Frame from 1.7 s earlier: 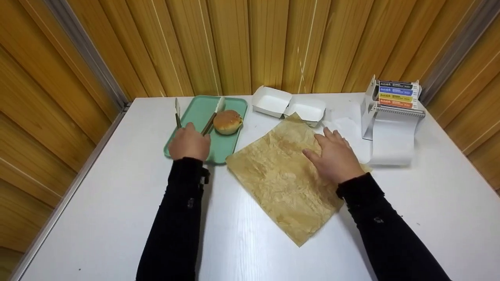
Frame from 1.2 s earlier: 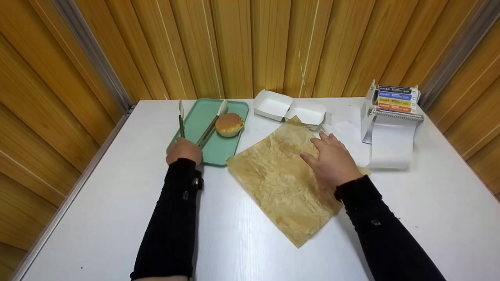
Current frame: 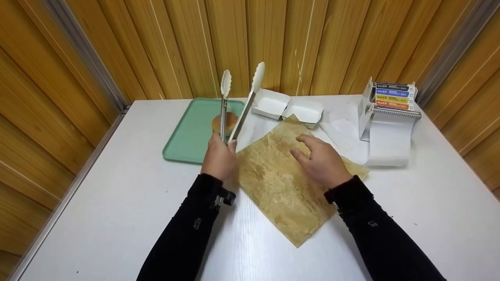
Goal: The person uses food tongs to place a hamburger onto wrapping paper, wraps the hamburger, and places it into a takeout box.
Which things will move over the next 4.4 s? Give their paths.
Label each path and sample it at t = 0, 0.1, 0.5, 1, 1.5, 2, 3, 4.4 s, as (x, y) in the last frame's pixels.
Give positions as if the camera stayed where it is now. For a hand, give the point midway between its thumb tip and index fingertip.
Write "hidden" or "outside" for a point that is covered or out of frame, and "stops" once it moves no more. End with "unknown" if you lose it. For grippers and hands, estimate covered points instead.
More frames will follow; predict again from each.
metal food tongs with white tips: (233, 116) (245, 116) (283, 126) (298, 116) (270, 123) (249, 133) (312, 146) (330, 156)
hamburger: (224, 123) (224, 123) (224, 123) (224, 123) (224, 123) (224, 123) (278, 132) (292, 156)
left hand: (232, 139) (242, 141) (273, 152) (297, 168) (272, 184) (271, 189) (269, 188) (268, 183)
right hand: (298, 146) (294, 147) (281, 149) (292, 146) (289, 151) (269, 153) (339, 166) (354, 175)

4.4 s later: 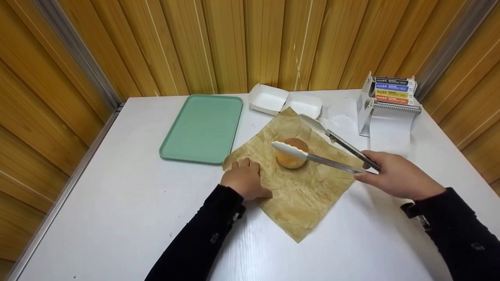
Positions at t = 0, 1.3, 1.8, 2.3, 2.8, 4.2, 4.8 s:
metal food tongs with white tips: (331, 152) (242, 124) (196, 130) (197, 135) (198, 132) (198, 139) (198, 139)
left hand: (268, 181) (243, 137) (202, 144) (197, 147) (207, 139) (277, 173) (277, 174)
right hand: (356, 171) (285, 158) (336, 147) (334, 150) (334, 149) (317, 125) (309, 122)

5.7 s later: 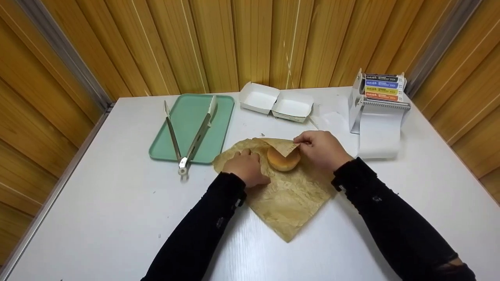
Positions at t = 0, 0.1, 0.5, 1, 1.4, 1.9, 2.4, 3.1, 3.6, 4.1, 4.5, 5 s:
brown wrapping paper: (284, 180) (284, 181) (284, 181) (285, 181) (285, 181) (287, 182) (289, 181) (288, 179) (286, 171) (286, 160) (283, 158) (283, 152)
left hand: (267, 170) (268, 170) (268, 170) (266, 170) (266, 172) (288, 171) (289, 174) (288, 174) (285, 166) (286, 163) (287, 149) (278, 159)
right hand: (301, 146) (301, 150) (295, 159) (288, 162) (287, 165) (288, 165) (295, 161) (299, 171) (301, 212) (297, 181) (297, 157) (298, 143)

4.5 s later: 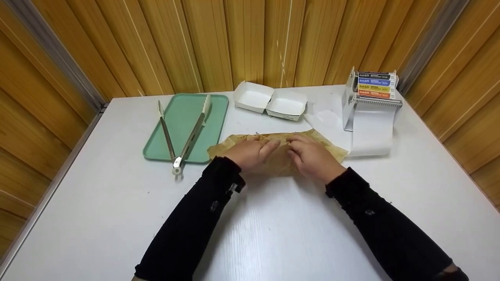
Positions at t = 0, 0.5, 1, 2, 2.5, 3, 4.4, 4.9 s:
brown wrapping paper: (277, 156) (277, 151) (277, 147) (274, 148) (273, 151) (275, 155) (268, 158) (264, 159)
left hand: (281, 147) (273, 157) (272, 138) (273, 131) (273, 134) (281, 143) (266, 149) (239, 152)
right hand: (292, 155) (292, 141) (290, 137) (280, 143) (279, 152) (279, 157) (275, 162) (273, 161)

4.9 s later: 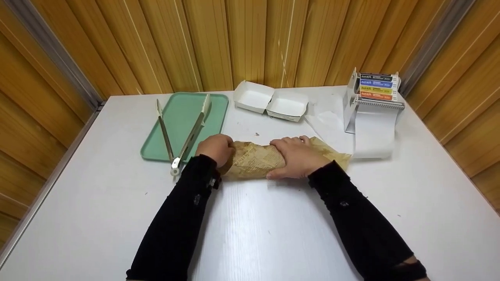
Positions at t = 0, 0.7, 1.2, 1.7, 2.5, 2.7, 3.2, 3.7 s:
brown wrapping paper: (264, 160) (264, 161) (262, 160) (263, 160) (264, 159) (264, 159) (269, 160) (276, 157)
left hand: (239, 153) (223, 158) (222, 154) (228, 150) (244, 141) (252, 147) (267, 143) (275, 148)
right hand: (273, 163) (271, 160) (272, 152) stops

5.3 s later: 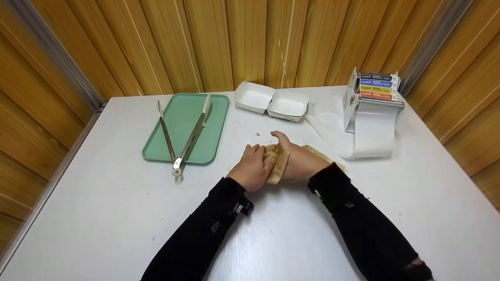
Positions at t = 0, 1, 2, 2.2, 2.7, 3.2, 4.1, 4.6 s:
brown wrapping paper: (276, 162) (279, 164) (275, 165) (280, 165) (286, 162) (293, 164) (296, 161) (284, 153)
left hand: (273, 155) (279, 157) (275, 172) (282, 172) (287, 175) (286, 171) (284, 165) (273, 157)

